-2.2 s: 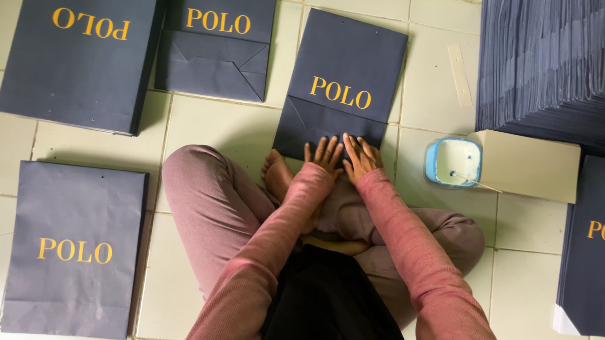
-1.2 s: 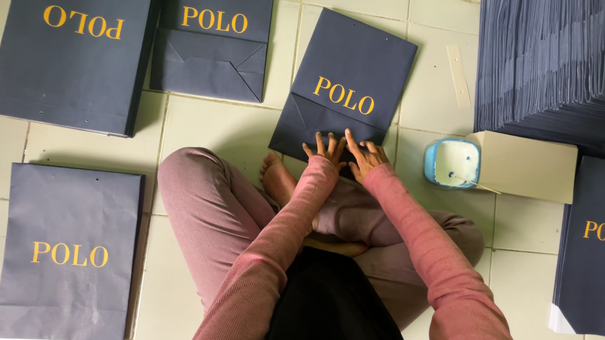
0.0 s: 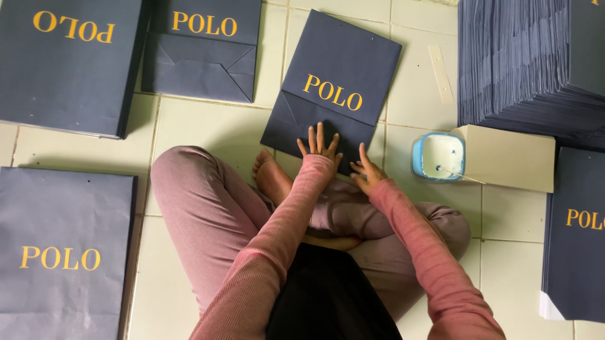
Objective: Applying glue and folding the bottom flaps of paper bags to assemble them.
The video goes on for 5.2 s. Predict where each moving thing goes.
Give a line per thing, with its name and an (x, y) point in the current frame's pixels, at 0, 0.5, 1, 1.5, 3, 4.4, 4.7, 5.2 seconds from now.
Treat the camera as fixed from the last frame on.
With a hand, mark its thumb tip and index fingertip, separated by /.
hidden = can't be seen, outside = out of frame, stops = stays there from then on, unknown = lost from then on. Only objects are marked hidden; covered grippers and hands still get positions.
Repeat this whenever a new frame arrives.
navy POLO paper bag with sealed bottom: (333, 92) (331, 90) (330, 90) (328, 90) (334, 100) (336, 98) (336, 101) (321, 70)
left hand: (341, 155)/(336, 136) (322, 156)/(318, 133) (323, 158)/(322, 133) (324, 156)/(322, 133) (277, 141)/(264, 131) (309, 130)/(278, 115) (287, 132)/(272, 128) (252, 125)/(247, 105)
right hand: (351, 175)/(362, 143) (338, 155)/(337, 128) (336, 155)/(342, 123) (337, 159)/(340, 126) (367, 144)/(377, 135) (345, 148)/(383, 130) (354, 144)/(384, 139) (369, 118)/(385, 105)

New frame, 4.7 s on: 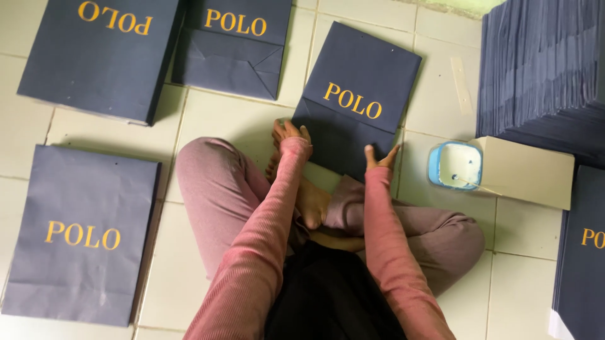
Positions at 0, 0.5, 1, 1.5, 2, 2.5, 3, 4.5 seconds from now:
navy POLO paper bag with sealed bottom: (354, 100) (344, 67) (237, 37) (230, 26) (231, 27) (232, 20) stops
left hand: (304, 126)/(289, 122) (272, 116)/(269, 97) (206, 88)/(197, 104) (205, 83)/(195, 95) (202, 81)/(196, 90) (220, 88)/(203, 92) (282, 129)/(287, 139) (586, 93)/(577, 92)
right hand: (369, 143)/(398, 141) (387, 117)/(404, 106) (267, 100)/(287, 76) (249, 107)/(265, 76) (259, 104)/(264, 82) (271, 129)/(281, 100) (310, 188)/(309, 179) outside

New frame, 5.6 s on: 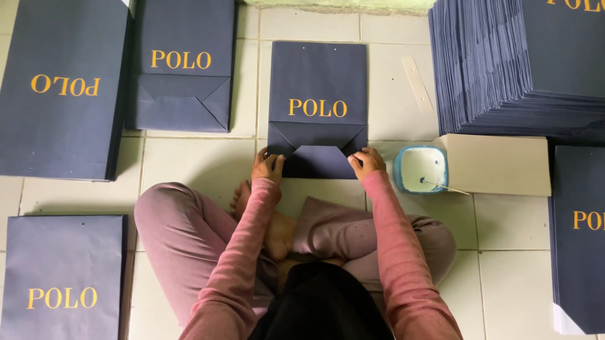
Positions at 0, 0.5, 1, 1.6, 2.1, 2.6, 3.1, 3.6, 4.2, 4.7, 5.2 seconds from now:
navy POLO paper bag with loose bottom flaps: (318, 110) (314, 116) (317, 115) (319, 119) (324, 113) (333, 108) stops
thin wooden glue stick: (445, 187) (445, 187) (445, 187) (445, 187) (451, 183) (442, 181) (441, 177) (432, 177) (428, 181) (408, 185) (419, 177)
left hand: (283, 156)/(279, 158) (287, 191)/(282, 169) (298, 183)/(292, 160) (295, 164)/(284, 140) (301, 172)/(294, 152) (312, 169)/(297, 147) stops
right hand: (350, 158)/(353, 156) (342, 186)/(339, 155) (325, 139)/(339, 112) (347, 141)/(357, 116) (473, 175)/(486, 172) (440, 176)/(443, 173) (443, 172)/(443, 168) (437, 170)/(436, 170) (429, 171)/(430, 172) (406, 178)/(407, 176) (419, 164)/(421, 166)

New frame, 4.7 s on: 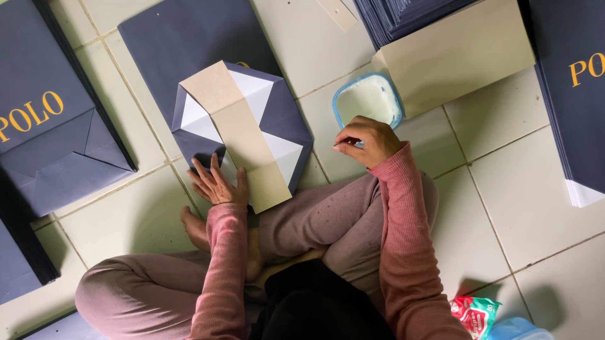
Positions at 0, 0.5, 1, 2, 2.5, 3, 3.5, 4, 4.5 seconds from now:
navy POLO paper bag with loose bottom flaps: (217, 95) (216, 96) (215, 95) (215, 96) (221, 103) (216, 102) (199, 106) stops
thin wooden glue stick: (351, 143) (356, 131) (374, 121) (376, 124) (364, 94) (224, 127) (218, 141) (213, 130) (221, 147)
left hand: (243, 170)/(215, 155) (243, 170)/(215, 155) (242, 169)/(213, 155) (240, 169)/(211, 155) (213, 178)/(191, 155) (197, 192)/(179, 156) (190, 186)/(174, 151) (190, 187)/(176, 152) (196, 183)/(180, 152)
right hand: (338, 144)/(337, 142) (343, 125)/(345, 127) (368, 120)/(369, 118) (369, 124)/(362, 116) (376, 89)/(374, 90) (223, 122)/(222, 119) (214, 134)/(214, 132) (212, 127)/(209, 123) (214, 141)/(216, 138)

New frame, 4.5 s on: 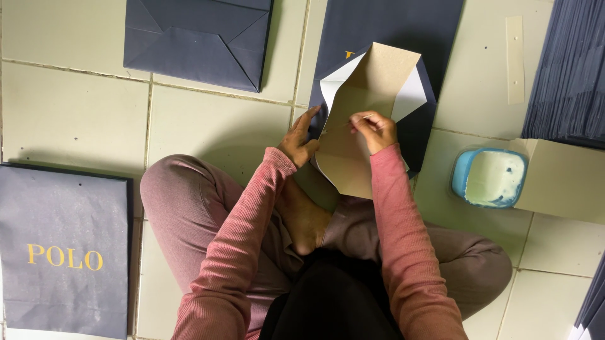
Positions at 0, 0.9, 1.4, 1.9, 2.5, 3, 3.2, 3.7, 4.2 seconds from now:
thin wooden glue stick: (348, 125) (384, 147) (403, 100) (380, 139) (379, 141) (434, 128) (429, 135) (420, 107) (386, 135)
left hand: (317, 143)/(321, 107) (328, 151)/(328, 126) (328, 148)/(330, 127) (329, 143)/(335, 129) (330, 142)/(335, 130) (331, 140)/(336, 129) (338, 151)/(336, 128) (336, 141)/(338, 129) (334, 141)/(338, 129)
right hand: (352, 117)/(353, 115) (394, 145)/(388, 141) (415, 100)/(412, 95) (399, 141)/(385, 140) (391, 143)/(379, 140) (432, 129)/(431, 124) (420, 134)/(419, 132) (414, 108)/(417, 114) (388, 147)/(390, 147)

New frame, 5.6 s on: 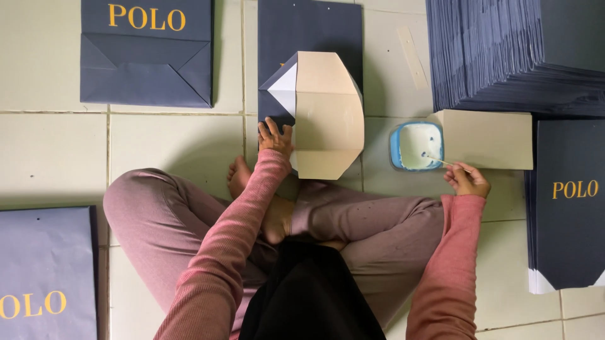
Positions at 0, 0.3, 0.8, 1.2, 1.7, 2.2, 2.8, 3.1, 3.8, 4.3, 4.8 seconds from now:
thin wooden glue stick: (446, 163) (444, 160) (441, 158) (441, 158) (441, 158) (441, 158) (443, 161) (434, 168) (421, 173) (391, 124) (292, 96)
left hand: (292, 149)/(284, 127) (291, 148)/(282, 126) (291, 147)/(283, 125) (287, 137)/(279, 119) (288, 125)/(281, 103) (290, 129)/(280, 107) (289, 130)/(281, 107) (290, 131)/(281, 107) (290, 129)/(281, 106) (284, 116)/(270, 107) (280, 110)/(259, 92)
right hand: (456, 165)/(458, 162) (454, 163)/(455, 160) (370, 128)/(362, 108) (335, 119)/(339, 99) (332, 121)/(341, 100) (369, 125)/(370, 114) (445, 165)/(447, 160) (430, 169)/(433, 167) (424, 179)/(426, 178) (401, 132)/(403, 128) (301, 102)/(299, 97)

